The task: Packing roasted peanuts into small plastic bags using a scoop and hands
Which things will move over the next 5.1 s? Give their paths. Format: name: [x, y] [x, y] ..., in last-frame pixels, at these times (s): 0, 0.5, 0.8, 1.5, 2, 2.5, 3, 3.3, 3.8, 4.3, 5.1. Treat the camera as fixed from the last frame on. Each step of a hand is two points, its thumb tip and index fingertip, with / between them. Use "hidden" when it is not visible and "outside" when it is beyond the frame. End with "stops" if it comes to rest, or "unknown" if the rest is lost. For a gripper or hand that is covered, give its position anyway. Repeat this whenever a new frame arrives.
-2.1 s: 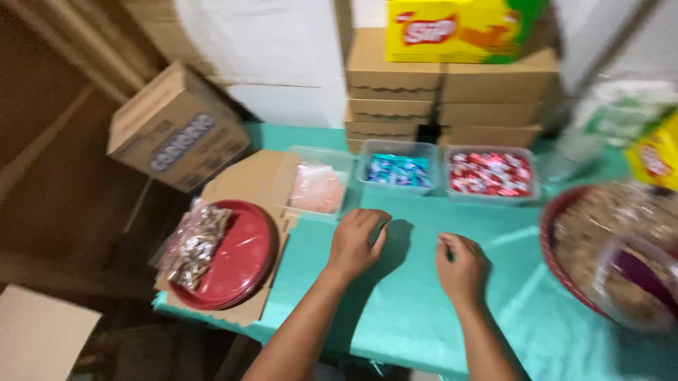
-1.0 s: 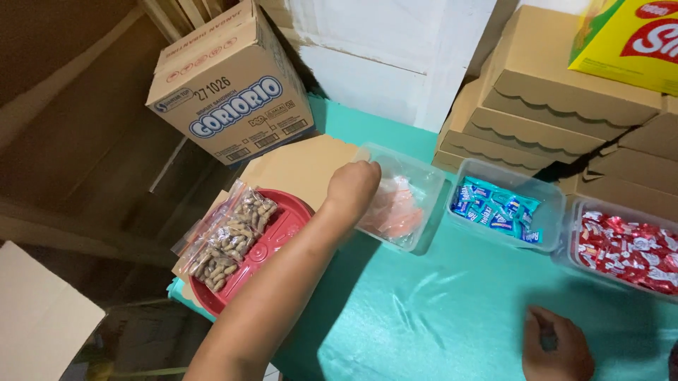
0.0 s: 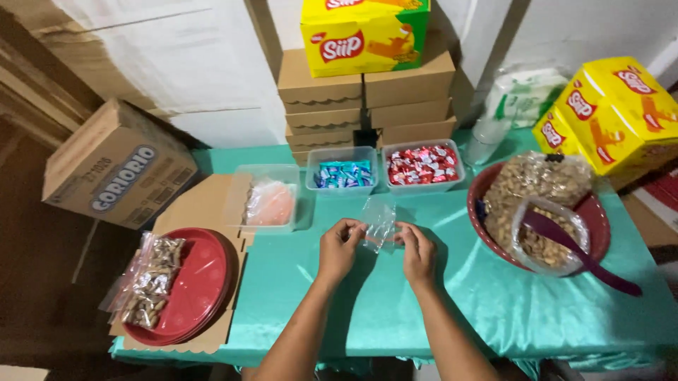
small clear zip bag: [378, 224] [383, 233] [378, 236] hidden hidden [365, 234] [367, 237] [365, 236] [366, 225] [365, 228] [368, 242]
small clear zip bag: [380, 222] [385, 230] [397, 217] [249, 182] [240, 186] hidden hidden hidden hidden hidden hidden
left hand: [361, 229]/[364, 231] [366, 237]/[372, 240] [363, 235]/[368, 237] [388, 261]/[385, 260] [385, 257]/[385, 253] [349, 234]/[346, 218] [353, 235]/[346, 230] [362, 232]/[350, 240] [353, 235]/[360, 227] [352, 236]/[360, 228] [353, 227]/[361, 233]
right hand: [406, 231]/[395, 226] [398, 229]/[394, 228] [412, 212]/[408, 212] [259, 171]/[257, 168] [244, 173]/[251, 156] [341, 170]/[338, 163] [390, 231]/[388, 229] [385, 233]/[376, 240] [386, 232]/[370, 224] [378, 230]/[369, 226] [382, 227]/[376, 228]

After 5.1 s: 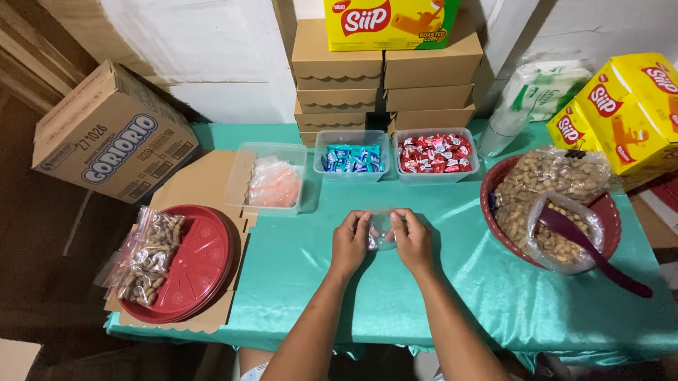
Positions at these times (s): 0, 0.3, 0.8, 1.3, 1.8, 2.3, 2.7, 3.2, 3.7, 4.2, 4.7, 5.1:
small clear zip bag: [380, 231] [377, 222] [375, 222] [385, 238] [384, 237] [386, 241] [383, 239] [384, 229] [383, 221] [379, 213] stops
left hand: [367, 215]/[374, 221] [357, 212]/[366, 215] [357, 212]/[365, 214] [372, 222]/[379, 230] [371, 223]/[381, 220] [376, 225]/[384, 224] [378, 228]/[379, 227] [379, 231]/[381, 229] [389, 236]/[384, 225] [378, 230]/[380, 225] [376, 228]/[377, 230] [369, 226]/[369, 227]
right hand: [396, 216]/[389, 217] [395, 225]/[392, 202] [395, 231]/[396, 198] [398, 215]/[391, 220] [399, 216]/[390, 224] [397, 216]/[390, 225] [396, 215]/[389, 217] [392, 224]/[395, 226] [393, 224]/[389, 223] [388, 228]/[382, 222] [388, 227]/[388, 223] [396, 222]/[394, 217]

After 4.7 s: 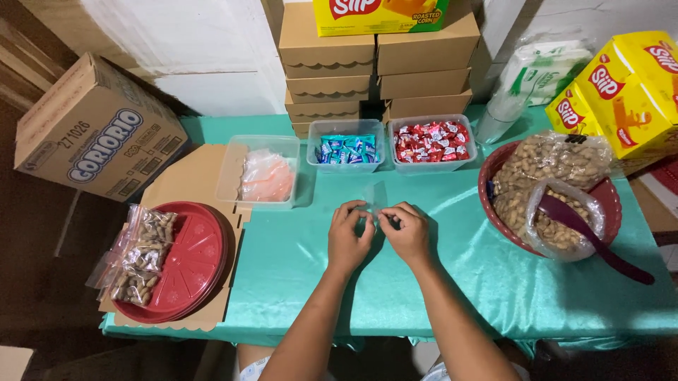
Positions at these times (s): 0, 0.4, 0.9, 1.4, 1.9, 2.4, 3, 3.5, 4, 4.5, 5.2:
small clear zip bag: [374, 201] [374, 201] [379, 213] [367, 209] [367, 211] [380, 221] stops
purple plastic scoop: [590, 235] [590, 235] [590, 235] [590, 235] [590, 235] [590, 235] [590, 235] [590, 235] [590, 235] [597, 238] [602, 244]
left hand: [371, 220]/[371, 221] [363, 217]/[363, 219] [382, 227]/[380, 227] [352, 208]/[357, 204] [346, 205]/[342, 202] [390, 236]/[381, 203] [385, 231]/[376, 206] [383, 228]/[370, 205] [380, 232]/[366, 208] [376, 232]/[363, 207] [375, 232]/[361, 207]
right hand: [383, 217]/[382, 213] [391, 212]/[389, 207] [388, 215]/[382, 210] [380, 217]/[383, 210] [383, 213]/[385, 212] [384, 221]/[383, 219] [387, 216]/[386, 204] [394, 206]/[390, 202] [537, 208]/[548, 197] [602, 256]/[620, 236] [610, 264]/[617, 244]

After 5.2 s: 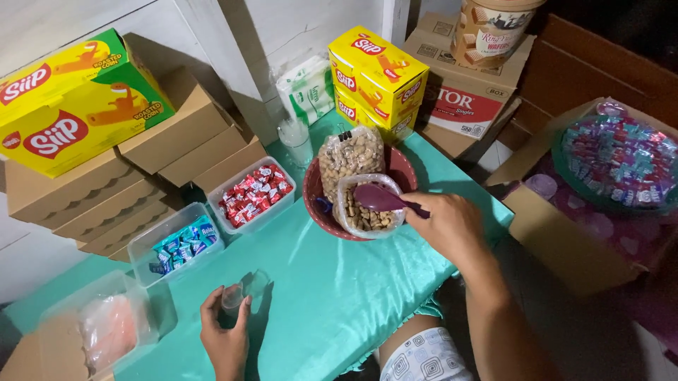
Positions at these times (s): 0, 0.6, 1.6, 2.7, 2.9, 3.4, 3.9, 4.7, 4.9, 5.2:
small clear zip bag: [244, 290] [244, 291] [244, 290] [225, 298] [223, 299] [215, 292] [209, 291] [229, 281] stops
purple plastic scoop: [398, 202] [393, 201] [388, 201] [254, 264] [236, 280] [264, 251] [376, 199] [394, 200] stops
left hand: [249, 304]/[223, 291] [251, 304]/[223, 292] [249, 302]/[224, 289] [244, 293]/[214, 289] [239, 293]/[211, 289] [228, 291]/[206, 284] [226, 292]/[200, 283] [233, 290]/[207, 277] stops
right hand: [410, 214]/[407, 196] [403, 213]/[401, 196] [397, 212]/[397, 203] [263, 272]/[260, 261] [247, 284]/[240, 275] [272, 261]/[269, 246] [387, 212]/[386, 190] [402, 212]/[399, 194] [401, 213]/[401, 196] [404, 211]/[406, 197]

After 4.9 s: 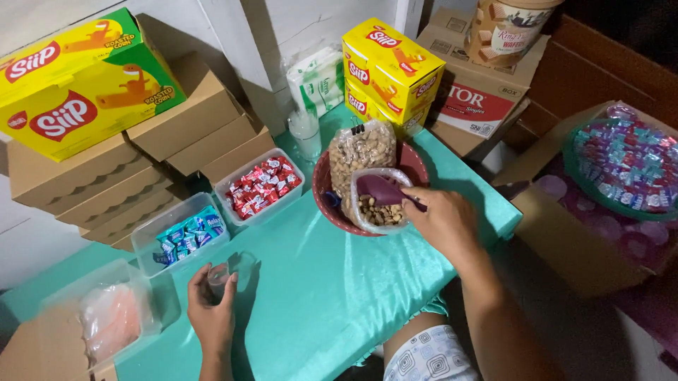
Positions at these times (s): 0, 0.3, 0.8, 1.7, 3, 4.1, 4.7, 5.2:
purple plastic scoop: [400, 195] [402, 194] [407, 192] [287, 204] [369, 177] [396, 194] [399, 188] [262, 217]
right hand: [407, 207]/[407, 190] [410, 205]/[412, 191] [414, 201]/[415, 189] [299, 209]/[299, 197] [378, 185]/[380, 172] [403, 201]/[407, 192] [410, 198]/[409, 188] [272, 221]/[273, 211]

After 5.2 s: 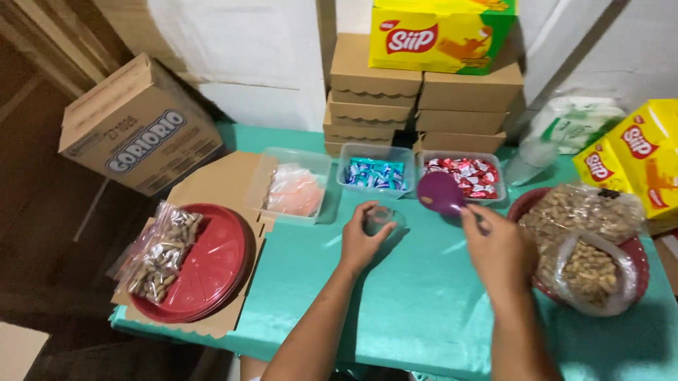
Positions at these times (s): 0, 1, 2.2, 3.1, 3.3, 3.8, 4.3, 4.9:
purple plastic scoop: [460, 207] [481, 213] [626, 295] [622, 294] [635, 293] [622, 296] [639, 298] [471, 216]
right hand: [467, 217]/[472, 210] [483, 224]/[489, 217] [630, 310]/[641, 302] [632, 305]/[636, 296] [637, 306]/[650, 296] [632, 310]/[634, 301] [649, 313]/[649, 307] [479, 224]/[487, 215]

